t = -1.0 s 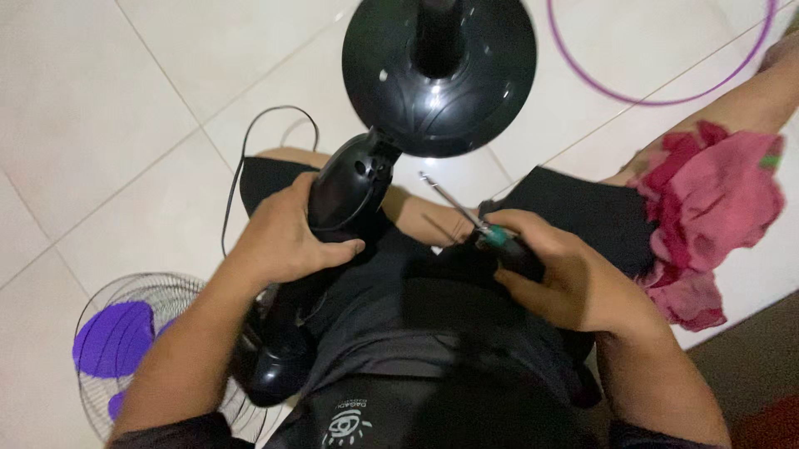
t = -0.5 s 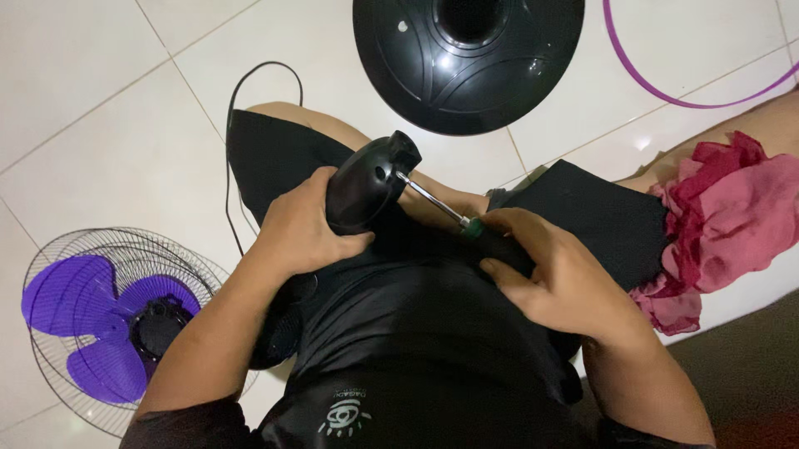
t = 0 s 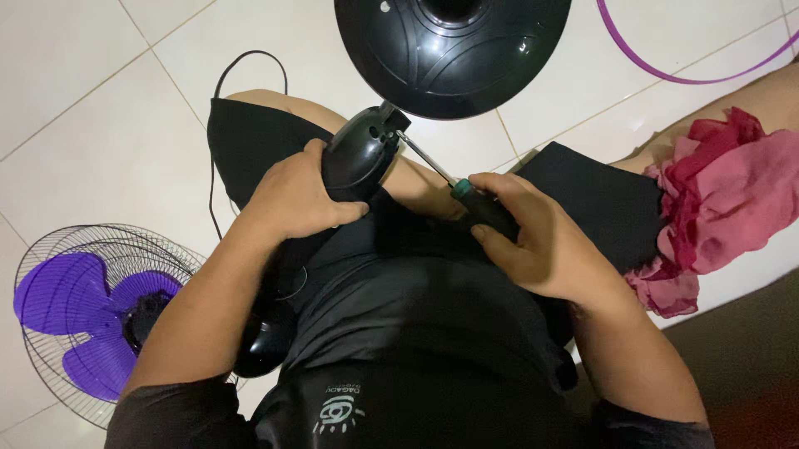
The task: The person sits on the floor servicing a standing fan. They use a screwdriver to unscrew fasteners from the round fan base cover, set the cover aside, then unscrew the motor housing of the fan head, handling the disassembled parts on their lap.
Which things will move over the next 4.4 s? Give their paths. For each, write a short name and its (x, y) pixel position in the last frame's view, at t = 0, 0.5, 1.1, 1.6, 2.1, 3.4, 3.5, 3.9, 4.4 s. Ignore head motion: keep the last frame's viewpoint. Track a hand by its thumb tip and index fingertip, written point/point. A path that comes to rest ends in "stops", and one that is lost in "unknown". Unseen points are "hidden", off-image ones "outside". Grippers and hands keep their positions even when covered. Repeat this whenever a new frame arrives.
green and black screwdriver: (463, 191) (458, 192) (487, 214) (470, 234) (463, 234) (431, 206) (431, 205) (437, 198) (438, 191)
black fan neck and motor housing: (322, 212) (323, 207) (342, 212) (351, 231) (348, 231) (318, 229) (319, 229) (320, 228) (325, 226)
left hand: (360, 214)/(327, 163) (355, 219)/(342, 173) (381, 221)/(343, 179) (398, 244)/(364, 177) (406, 219)/(405, 161) (383, 194)/(362, 131) (384, 191)/(361, 131) (386, 187)/(360, 130) (386, 184)/(364, 134)
right hand: (478, 234)/(469, 181) (477, 234)/(464, 184) (507, 256)/(498, 208) (488, 270)/(480, 229) (483, 267)/(475, 231) (463, 223)/(443, 221) (452, 229)/(441, 219) (448, 219)/(455, 194) (445, 217)/(466, 211)

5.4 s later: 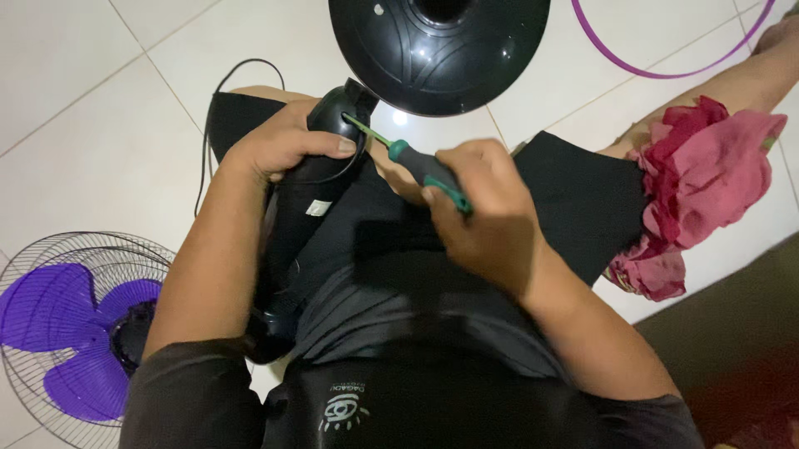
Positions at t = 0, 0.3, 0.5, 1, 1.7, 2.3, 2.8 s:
green and black screwdriver: (402, 153) (399, 155) (396, 142) (451, 98) (498, 117) (483, 114) (475, 119)
black fan neck and motor housing: (310, 200) (300, 198) (301, 194) (346, 169) (372, 167) (376, 173) (373, 174)
left hand: (344, 150)/(355, 128) (328, 142)/(347, 123) (334, 134)/(353, 121) (401, 105)/(407, 114) (422, 126)/(422, 128) (430, 132)/(432, 131) (431, 133)/(435, 131)
right hand: (434, 192)/(442, 158) (425, 194)/(437, 158) (422, 178)/(434, 145) (472, 128)/(483, 97) (520, 147)/(534, 119) (492, 154)/(509, 122) (490, 156)/(508, 128)

